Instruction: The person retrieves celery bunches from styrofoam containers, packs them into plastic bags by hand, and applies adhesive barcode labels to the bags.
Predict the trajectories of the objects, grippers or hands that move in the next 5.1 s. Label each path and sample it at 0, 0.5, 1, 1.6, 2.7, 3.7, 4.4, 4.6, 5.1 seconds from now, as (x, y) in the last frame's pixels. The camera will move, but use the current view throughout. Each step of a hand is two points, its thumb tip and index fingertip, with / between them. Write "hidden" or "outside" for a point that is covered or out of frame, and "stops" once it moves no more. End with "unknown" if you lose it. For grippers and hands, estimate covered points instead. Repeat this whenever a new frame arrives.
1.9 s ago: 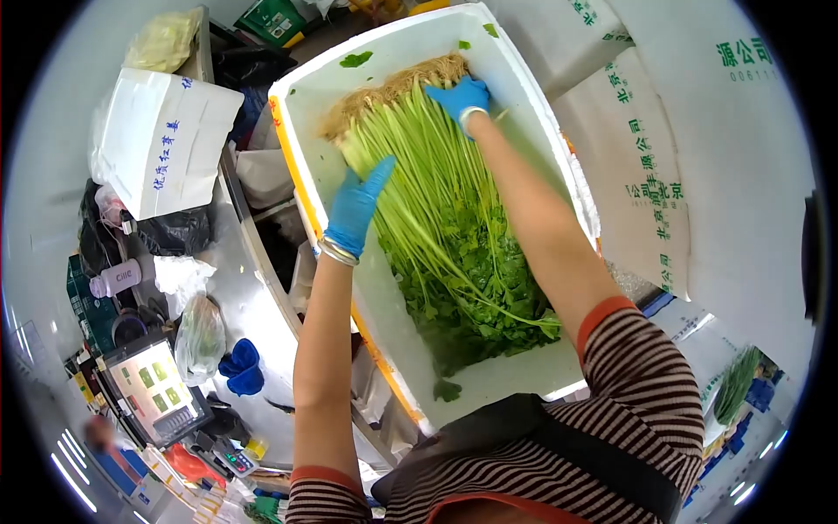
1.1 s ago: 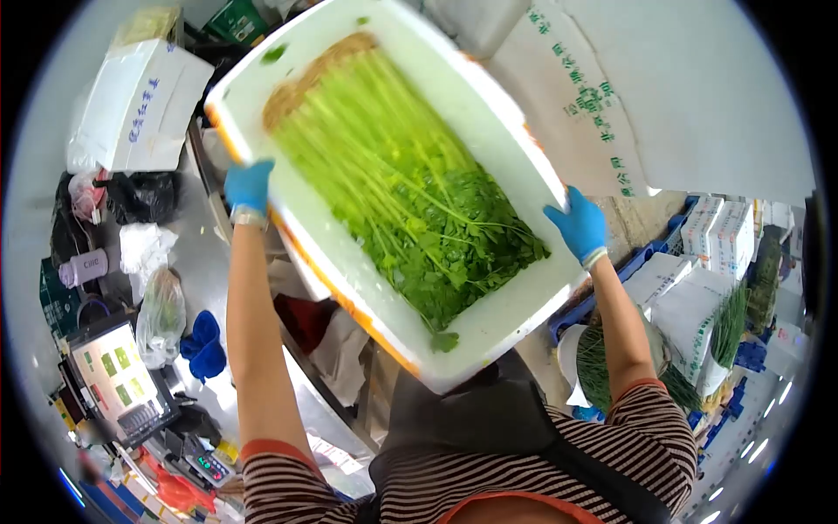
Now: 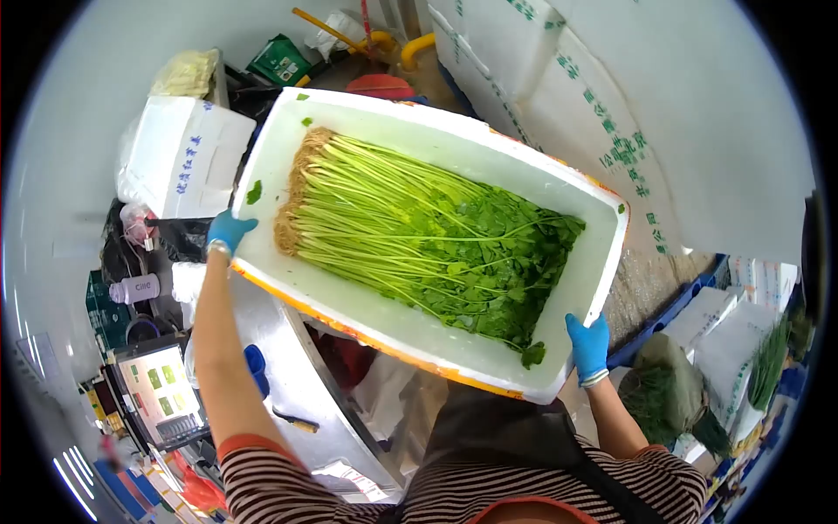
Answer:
white styrofoam box with orange tape: (429, 238) (390, 314) (354, 275) (356, 297) (444, 308) (446, 280) stops
large celery bunch: hidden hidden hidden (388, 303) (485, 295) (476, 266) (475, 267) (476, 260) (481, 261)
left hand: (254, 223)/(241, 214) (204, 389)/(191, 379) (329, 446)/(324, 451) (286, 439)/(235, 442) (436, 423)/(415, 416) (490, 331)/(487, 329) (535, 338)/(532, 321) (549, 324)/(541, 313) (501, 335)/(485, 331)
right hand: (570, 315)/(581, 300) (592, 296)/(589, 278) (455, 70)/(446, 56) (504, 258)/(520, 226) (536, 274)/(561, 230) (511, 327)/(536, 318) (507, 345)/(517, 320) (491, 351)/(499, 322) (515, 296)/(527, 298)

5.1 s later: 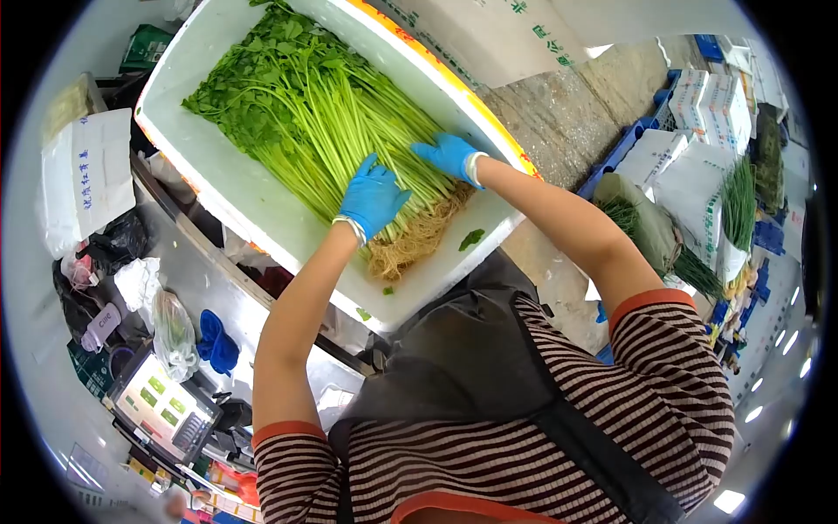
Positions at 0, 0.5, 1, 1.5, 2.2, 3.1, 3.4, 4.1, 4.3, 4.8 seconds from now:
large celery bunch: (360, 124) (354, 136) (343, 120) (336, 129) (316, 144) hidden hidden hidden hidden hidden
left hand: (408, 192)/(391, 194) (385, 190)/(375, 198) (381, 158)/(383, 172) (327, 141)/(366, 147) (329, 189)/(367, 152) unknown
right hand: (411, 149)/(432, 150) (413, 134)/(426, 149) (402, 106)/(393, 128) (393, 128)/(394, 131) (387, 244)/(385, 155) (388, 114)/(394, 111) (356, 114)/(346, 116) (354, 153)/(372, 143) (357, 158)/(356, 161) (388, 148)/(392, 132)

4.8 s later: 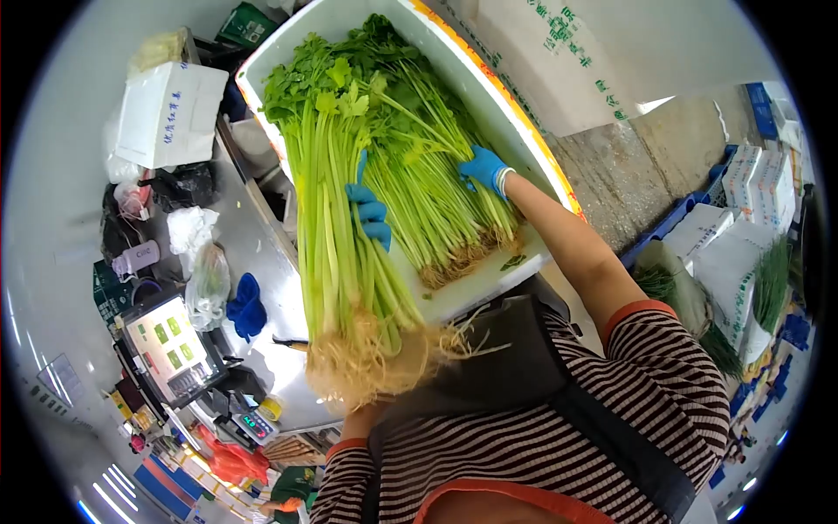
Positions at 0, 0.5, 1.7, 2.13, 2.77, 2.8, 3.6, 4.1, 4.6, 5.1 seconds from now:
large celery bunch: hidden (281, 262) (449, 218) (445, 210) (439, 214) (440, 218) (416, 235) (419, 190) (426, 192) (433, 194)
single celery stalk: hidden hidden hidden (444, 188) (454, 202) (456, 206) (440, 233) outside hidden hidden
right hand: (457, 167)/(463, 155) (425, 164)/(433, 139) (430, 152)/(433, 143) (410, 161)/(423, 160) (441, 141)/(433, 154) (440, 148)/(431, 160) (435, 250)/(430, 240) outside unknown

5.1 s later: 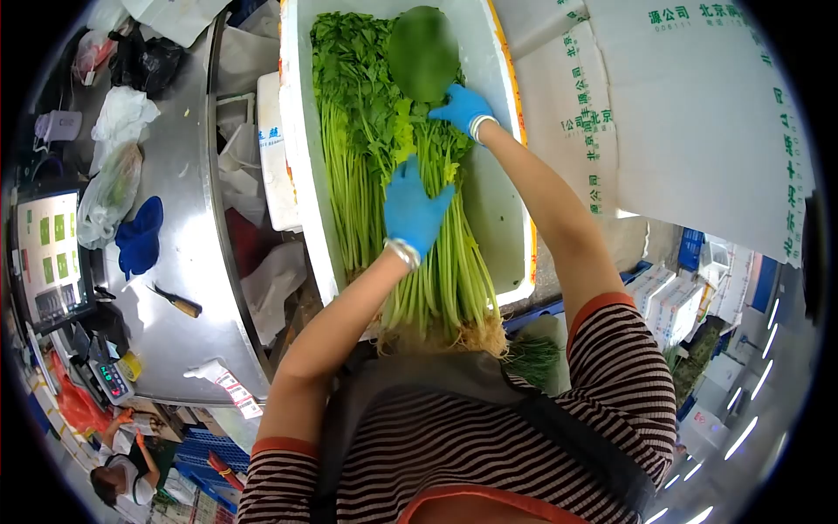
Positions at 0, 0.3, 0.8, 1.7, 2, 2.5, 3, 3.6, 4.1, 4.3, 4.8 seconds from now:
large celery bunch: (426, 203) (429, 197) (433, 192) (431, 212) (434, 189) (381, 162) (347, 202) (261, 451) (262, 480) (236, 474) (198, 481)
small celery leaf sprig: hidden (466, 90) (508, 9) hidden hidden hidden hidden hidden hidden hidden hidden
large clear plastic bag: (244, 430) (244, 430) (244, 430) (244, 430) (244, 430) (244, 430) (244, 430) (244, 430) (244, 430) (261, 409) (246, 483)
left hand: (452, 187)/(413, 156) (464, 138)/(432, 133) (453, 149)/(441, 160) (416, 232)/(409, 223) (425, 199)/(441, 197) (358, 241)/(378, 187) (366, 291)/(295, 230) (306, 505)/(278, 497) (320, 459)/(336, 479) (316, 444)/(320, 445) outside/(263, 513)
right hand: (432, 104)/(449, 85) (444, 106)/(446, 102) (477, 17)/(482, 16) (465, 236)/(467, 235) (422, 265)/(451, 225) (345, 337)/(413, 240) (379, 209)/(318, 215) (274, 454)/(230, 431) (265, 515)/(224, 488) (225, 496)/(209, 489) (202, 499)/(194, 492)

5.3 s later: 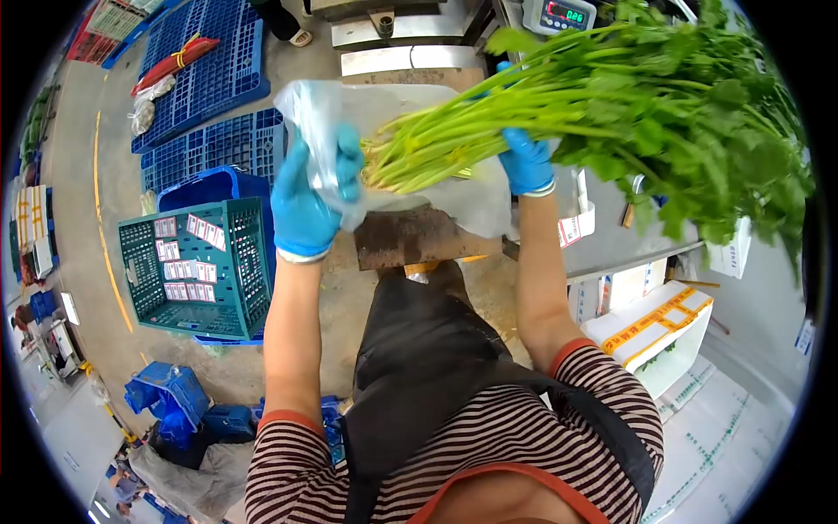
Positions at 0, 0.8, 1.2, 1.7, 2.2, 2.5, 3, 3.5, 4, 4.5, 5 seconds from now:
large celery bunch: (557, 105) (363, 201) (387, 208) (398, 174) (431, 182) (431, 182) (431, 182) (431, 182) (431, 182) (431, 182) hidden
large clear plastic bag: (399, 151) (400, 190) (380, 194) (390, 179) (402, 177) stops
left hand: (290, 148)/(336, 130) (255, 236)/(256, 226) (254, 238)/(259, 229) (279, 219)/(262, 195) (393, 184)/(378, 145) (623, 298)/(637, 282) (652, 376)/(658, 376) (643, 370)/(650, 368) (642, 370)/(649, 368) (646, 371)/(649, 370) (635, 382)/(632, 377)
right hand: (503, 122)/(516, 86) (395, 203)/(391, 197) (396, 186)/(393, 172) (404, 190)/(406, 167) (549, 341)/(562, 317) (642, 391)/(649, 384) (602, 377)/(597, 377) (605, 372)/(596, 370) (607, 372)/(596, 370) (606, 384)/(609, 372) (631, 388)/(624, 382)

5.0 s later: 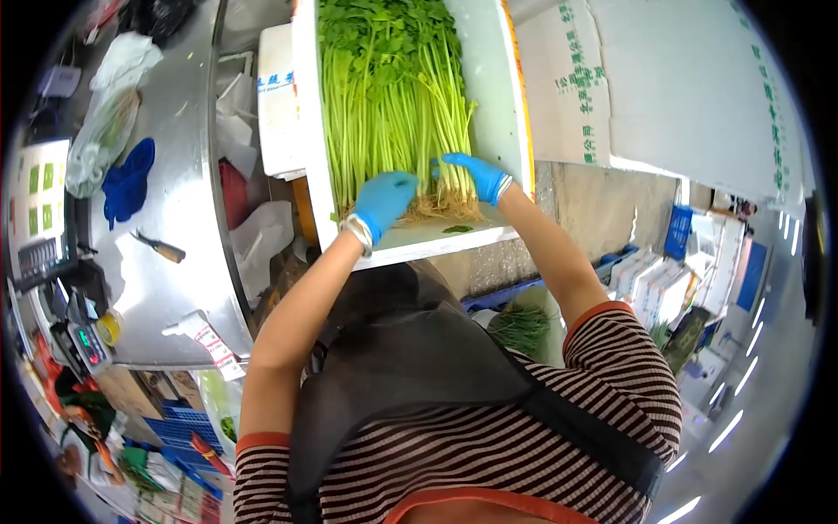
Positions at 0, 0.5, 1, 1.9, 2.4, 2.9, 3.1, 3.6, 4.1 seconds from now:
small celery bunch: (448, 118) (397, 111) (408, 114) (409, 105) (413, 109) (422, 102) (410, 97) (397, 82) (397, 76)
left hand: (416, 182)/(413, 172) (407, 127)/(406, 132) (413, 115)/(421, 119) (413, 87)/(439, 99) (407, 102)/(419, 106) (422, 94)/(437, 111) (425, 83)/(433, 99) (415, 53)/(429, 75) (415, 44)/(428, 74)
right hand: (447, 157)/(436, 163) (373, 173)/(400, 155) (428, 139)/(431, 144) (490, 239)/(482, 237) (445, 131)/(444, 135) (430, 156)/(424, 152) (458, 152)/(459, 157) (438, 153)/(444, 156) (429, 121)/(438, 117)

